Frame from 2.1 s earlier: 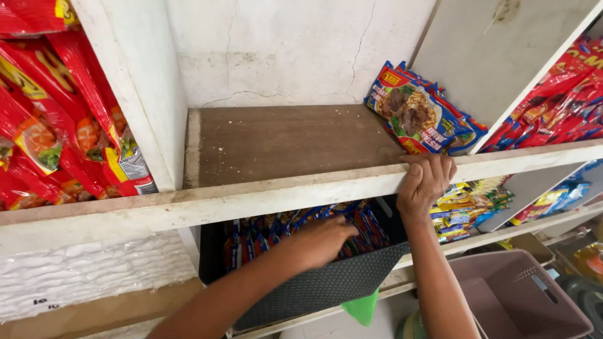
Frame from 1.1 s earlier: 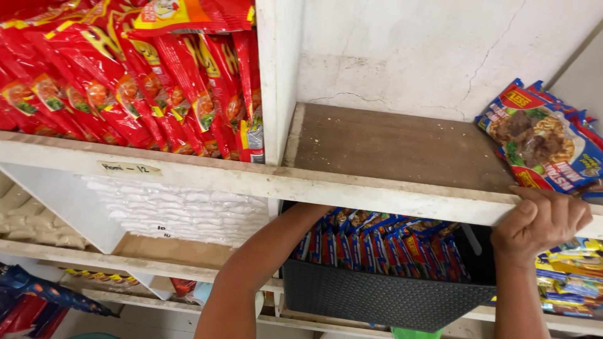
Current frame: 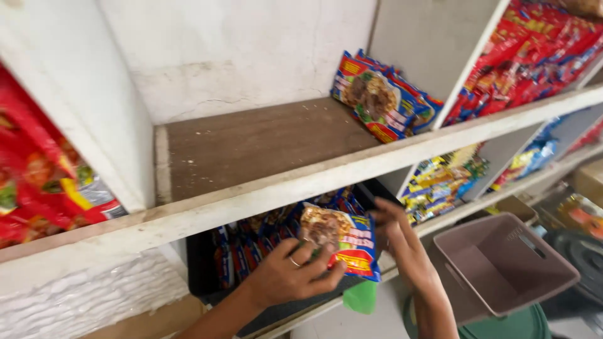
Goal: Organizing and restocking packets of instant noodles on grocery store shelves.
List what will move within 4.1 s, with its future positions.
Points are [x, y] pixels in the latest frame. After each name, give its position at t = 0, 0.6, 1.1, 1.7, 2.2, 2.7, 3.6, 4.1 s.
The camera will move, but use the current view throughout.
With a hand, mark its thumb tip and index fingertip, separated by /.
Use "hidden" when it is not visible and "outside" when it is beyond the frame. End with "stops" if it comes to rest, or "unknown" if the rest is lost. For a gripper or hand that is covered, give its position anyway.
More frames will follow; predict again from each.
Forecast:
blue instant noodle packet: [339, 241] [329, 235] [323, 227] [322, 233] [336, 226] [339, 233] [343, 233] [410, 174]
left hand: [326, 273]/[341, 266] [307, 221]/[296, 200] [297, 217]/[297, 212] [288, 215]/[290, 216] [323, 236]/[308, 207] [330, 248]/[324, 226] [329, 255]/[331, 236] [345, 268]/[348, 238]
right hand: [392, 224]/[380, 204] [345, 239]/[354, 211] [359, 215]/[354, 210] [361, 209]/[355, 213] [378, 207]/[381, 211] [357, 242]/[363, 209] [362, 249]/[368, 224] [428, 203]/[464, 183]

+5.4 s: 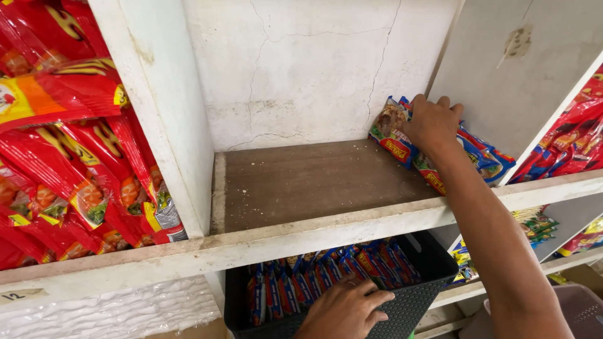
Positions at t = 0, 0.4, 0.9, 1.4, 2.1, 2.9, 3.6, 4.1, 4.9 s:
left hand: [388, 321]/[388, 298] [388, 323]/[387, 302] [385, 317]/[386, 296] [390, 331]/[395, 306] [309, 222]/[308, 218] [318, 237]/[317, 233] [348, 290]/[340, 267] [346, 293]/[336, 272] [320, 265]/[320, 254]
right hand: [398, 130]/[417, 114] [390, 126]/[385, 110] [391, 126]/[387, 112] [386, 220]/[388, 207] [397, 213]/[394, 206] [397, 217]/[392, 208] [412, 242]/[410, 236] [355, 289]/[356, 261] [384, 254]/[379, 253]

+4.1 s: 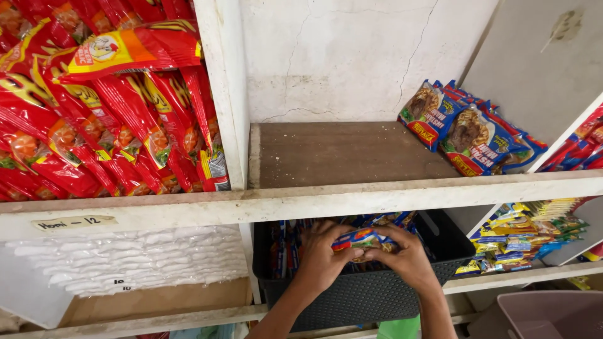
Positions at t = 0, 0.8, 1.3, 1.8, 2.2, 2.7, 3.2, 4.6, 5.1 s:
blue instant noodle packet: [428, 114] [428, 114] [428, 114] [428, 114] [428, 114] [428, 114] [428, 114] [439, 103] [437, 97]
blue instant noodle packet: [364, 242] [365, 237] [364, 244] [362, 246] [364, 245] [369, 243] [379, 262] [465, 134] [452, 137]
left hand: [360, 253]/[353, 235] [339, 227]/[339, 218] [328, 226]/[326, 218] [332, 225]/[329, 213] [328, 222]/[337, 221] [362, 251]/[353, 235] [368, 270]/[366, 245] [428, 99]/[438, 86] [427, 127]/[436, 124]
right hand: [369, 254]/[372, 230] [399, 227]/[394, 226] [397, 233]/[393, 231] [396, 231]/[392, 235] [402, 231]/[397, 236] [406, 237]/[403, 229] [392, 279]/[398, 252] [465, 132]/[487, 110] [458, 142]/[470, 121]

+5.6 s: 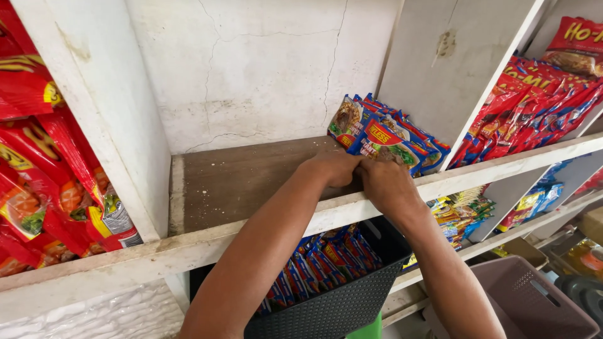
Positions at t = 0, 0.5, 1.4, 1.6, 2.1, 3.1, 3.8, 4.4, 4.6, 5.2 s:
left hand: [347, 176]/[364, 168] [355, 179]/[364, 171] [349, 169]/[363, 167] [351, 171]/[364, 167] [352, 167]/[362, 159] [356, 160]/[368, 150] [327, 274]/[332, 259] [210, 272]/[214, 265] [196, 278]/[195, 270] [203, 274]/[200, 262]
right hand: [362, 170]/[359, 170] [361, 177]/[361, 172] [369, 172]/[365, 165] [366, 176]/[365, 170] [382, 162]/[385, 134] [373, 176]/[369, 185] [369, 176]/[363, 190] [373, 175]/[363, 184] [361, 192]/[360, 197] [249, 273]/[244, 260]

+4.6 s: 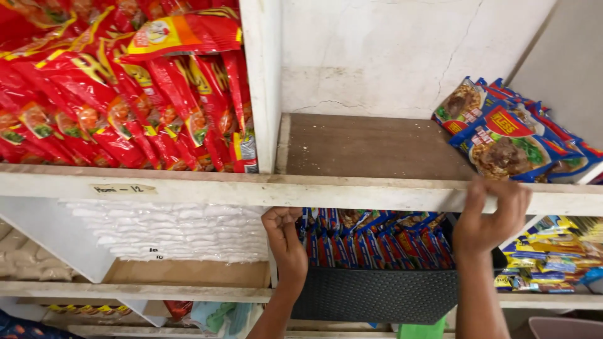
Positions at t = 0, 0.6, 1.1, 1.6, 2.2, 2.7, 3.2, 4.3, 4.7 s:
blue instant noodle packet: hidden hidden hidden hidden [352, 240] [353, 241] [360, 239] [391, 250] [390, 255]
left hand: [287, 218]/[289, 211] [293, 217]/[292, 206] [303, 218]/[303, 203] [312, 217]/[316, 208] [326, 216]/[310, 193] [338, 234]/[323, 203] [339, 247]/[337, 223] [371, 251]/[364, 224] [373, 261]/[369, 236]
right hand: [471, 184]/[468, 189] [327, 232]/[325, 219] [348, 200]/[346, 191] [335, 196]/[333, 186] [388, 236]/[381, 236] [393, 234]/[395, 217] [373, 249]/[375, 233] [393, 267]/[394, 254] [386, 271]/[398, 240]

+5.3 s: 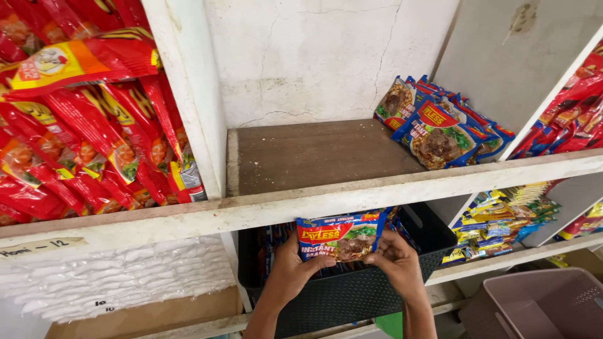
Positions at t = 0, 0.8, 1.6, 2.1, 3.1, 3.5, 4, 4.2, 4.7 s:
blue instant noodle packet: [340, 238] [336, 241] [335, 245] [354, 254] [350, 258] [314, 243] [360, 234] [353, 232] [364, 235]
left hand: [334, 259]/[322, 233] [331, 259]/[322, 240] [330, 257]/[322, 239] [337, 265]/[336, 237] [333, 267]/[332, 244] [314, 261]/[299, 244] [344, 248]/[334, 226] [336, 243]/[330, 225] [349, 256]/[339, 231]
right hand: [366, 257]/[371, 236] [364, 256]/[390, 234] [374, 282]/[389, 263] [364, 267]/[386, 236] [401, 298]/[403, 287] [351, 271]/[365, 241] [368, 254]/[372, 236] [364, 248]/[370, 226] [370, 253]/[373, 237]

